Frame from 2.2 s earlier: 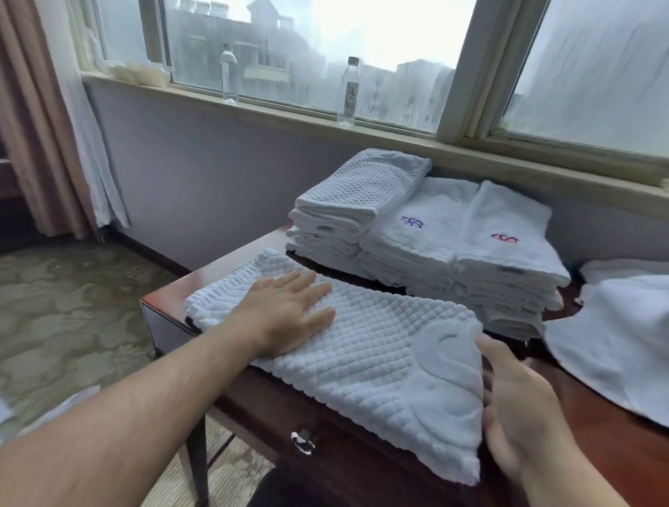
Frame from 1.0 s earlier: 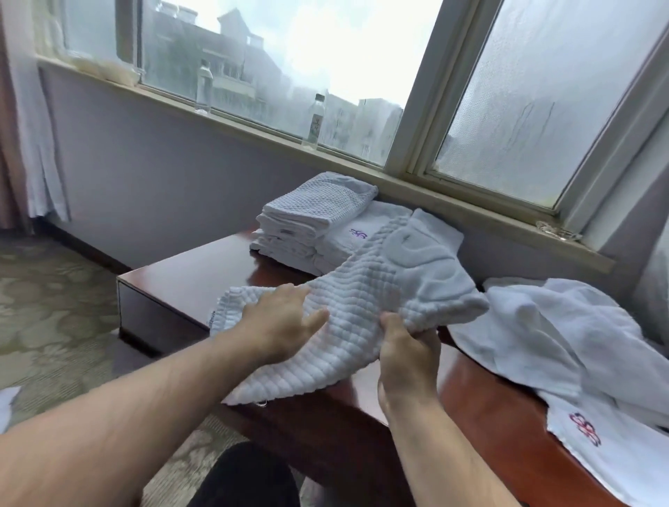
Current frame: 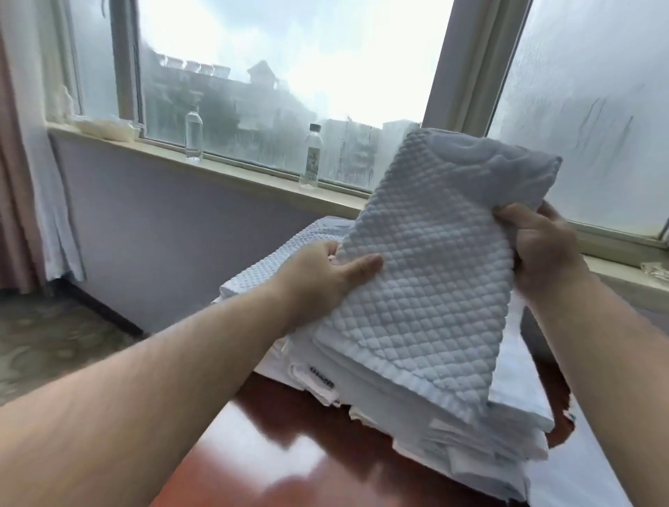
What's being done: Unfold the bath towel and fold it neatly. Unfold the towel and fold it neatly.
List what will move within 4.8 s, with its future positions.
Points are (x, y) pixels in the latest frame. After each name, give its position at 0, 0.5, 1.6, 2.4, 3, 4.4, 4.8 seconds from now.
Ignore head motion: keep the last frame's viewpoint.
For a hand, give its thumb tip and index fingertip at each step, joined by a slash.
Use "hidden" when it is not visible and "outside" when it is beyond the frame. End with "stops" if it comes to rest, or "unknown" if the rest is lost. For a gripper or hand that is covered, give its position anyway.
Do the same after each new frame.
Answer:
white quilted towel: (429, 267) (403, 319) (389, 298) (377, 261) stops
white towel with red flower logo: (585, 460) (585, 460) (585, 460) outside outside outside outside
left hand: (387, 256)/(371, 263) (363, 283)/(344, 267) (391, 302)/(380, 277) outside (615, 484)/(651, 493) outside outside
right hand: (492, 214)/(490, 194) (441, 273)/(441, 279) (444, 307)/(439, 315) outside outside outside outside

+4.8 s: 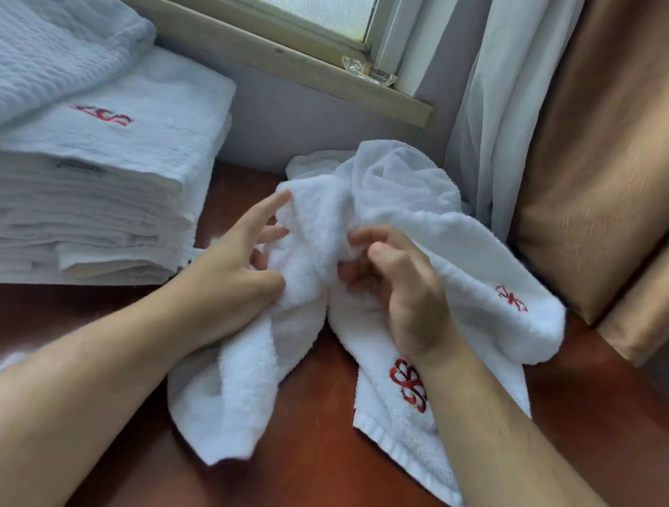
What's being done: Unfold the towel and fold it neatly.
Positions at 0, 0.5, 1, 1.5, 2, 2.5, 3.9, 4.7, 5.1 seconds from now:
white towel with red flower logo: (324, 256) (323, 253) (310, 253) (192, 365) (233, 457) (304, 403) (227, 423) (244, 455) (252, 423)
left hand: (275, 287)/(300, 186) (320, 274)/(295, 202) (282, 183)/(322, 149) (210, 161)/(227, 195) (268, 464)/outside outside/(251, 343) (28, 320)/outside outside outside
right hand: (371, 253)/(345, 245) (348, 243)/(356, 241) (455, 166)/(431, 169) (315, 404)/(346, 355) (428, 342)/(405, 347) (450, 304)/(461, 267) (267, 399)/(329, 433) (130, 404)/(154, 372) (133, 397)/(170, 323)

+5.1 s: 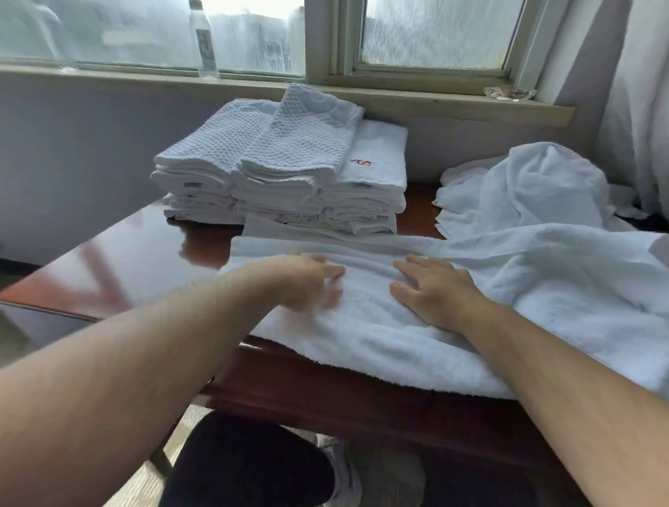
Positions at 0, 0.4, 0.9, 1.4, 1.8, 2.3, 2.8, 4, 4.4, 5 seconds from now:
white towel with red flower logo: (439, 314) (434, 322) (427, 319) (422, 331) (398, 324) (403, 326) (407, 328) (401, 321) (399, 326) (406, 336)
left hand: (344, 290)/(344, 266) (289, 318)/(323, 272) (299, 302)/(294, 296) (377, 280)/(378, 262) (472, 281)/(461, 261) (490, 275)/(485, 249) (488, 282)/(495, 260) (476, 287)/(486, 273) (503, 289)/(493, 269) (472, 241)/(466, 222)
right hand: (392, 280)/(395, 258) (391, 279)/(395, 257) (382, 271)/(396, 257) (428, 268)/(443, 274) (585, 271)/(615, 263) (601, 230)/(615, 219) (644, 226)/(664, 250) unknown

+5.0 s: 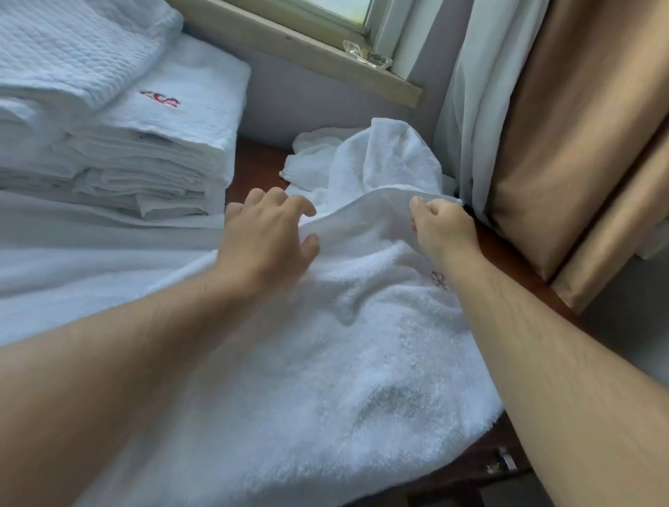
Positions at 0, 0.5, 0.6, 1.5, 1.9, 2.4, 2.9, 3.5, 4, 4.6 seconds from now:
white towel with red flower logo: (235, 350) (232, 325) (235, 326) (210, 361) (211, 366) (215, 357) (264, 368) (230, 366) (198, 405) (227, 393)
left hand: (314, 233)/(310, 207) (286, 202)/(289, 207) (297, 194)/(291, 203) (313, 324)/(321, 311) (344, 330)/(340, 316) (329, 319)/(324, 282) outside outside outside outside
right hand: (419, 195)/(421, 231) (414, 207)/(404, 218) (417, 215)/(408, 223) (485, 282)/(469, 302) (475, 284)/(485, 273) (384, 263)/(397, 242) (74, 272)/(128, 260) (116, 246)/(128, 246) (1, 374)/(108, 358) (58, 313)/(150, 338)

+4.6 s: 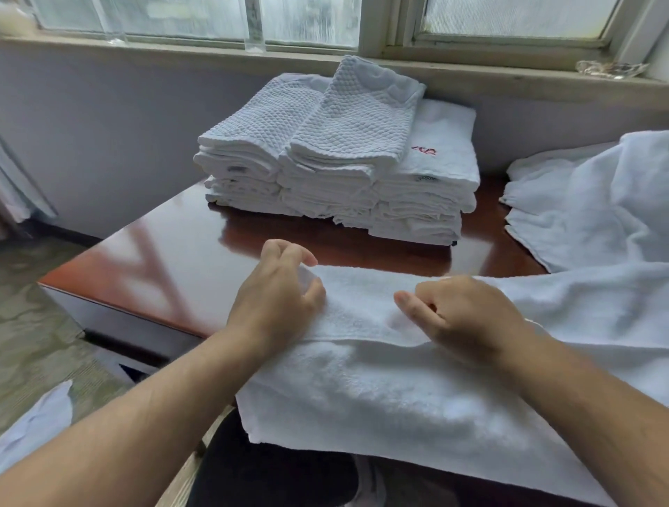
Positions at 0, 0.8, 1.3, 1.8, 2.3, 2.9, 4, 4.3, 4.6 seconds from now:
white towel with red flower logo: (502, 371) (494, 356) (476, 352) (476, 358) (468, 360) (472, 355) (474, 350) (487, 358) (487, 358)
left hand: (314, 276)/(312, 260) (278, 253)/(290, 232) (484, 293)/(481, 256) (464, 267)/(445, 254) (459, 259)/(456, 240) (477, 280)/(456, 249) (598, 357)/(608, 340) (638, 391)/(628, 384) (666, 426)/(645, 411)
right hand: (403, 288)/(438, 318) (391, 312)/(403, 307) (562, 271)/(567, 249) (528, 258)/(520, 242) (525, 259)/(537, 261) (588, 281)/(626, 263) (668, 330)/(660, 322) outside outside

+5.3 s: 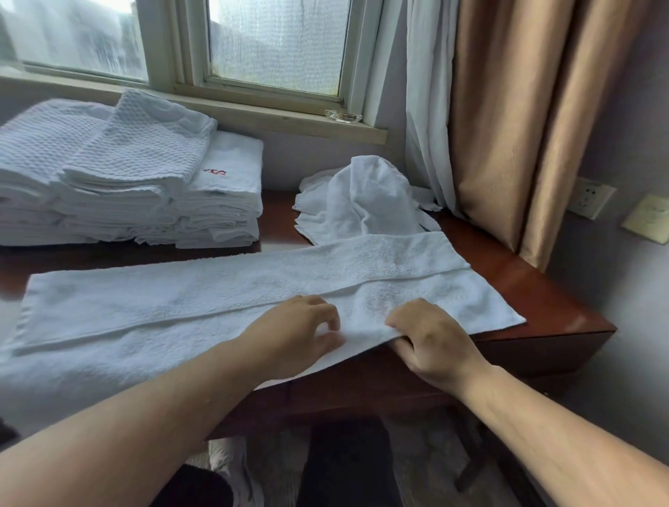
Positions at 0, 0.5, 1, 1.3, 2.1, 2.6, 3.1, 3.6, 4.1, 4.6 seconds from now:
white towel with red flower logo: (261, 314) (250, 300) (267, 283) (267, 287) (266, 294) (291, 279) (272, 282) (268, 281) (267, 284) (277, 283)
left hand: (352, 341)/(339, 331) (316, 264)/(310, 269) (299, 238)/(291, 246) (293, 240)/(287, 250) (247, 271)/(257, 253) (84, 314)/(92, 302) (59, 220)/(61, 211) (41, 296)/(30, 278) (42, 287)/(5, 297) (75, 312)/(34, 322)
right hand: (387, 333)/(393, 333) (437, 282)/(433, 278) (434, 246)/(429, 250) (445, 233)/(439, 230) (288, 233)/(284, 237) (237, 257)/(229, 262) (146, 254)/(160, 262) (144, 255)/(164, 265) (140, 279)/(144, 287) (142, 284)/(140, 289)

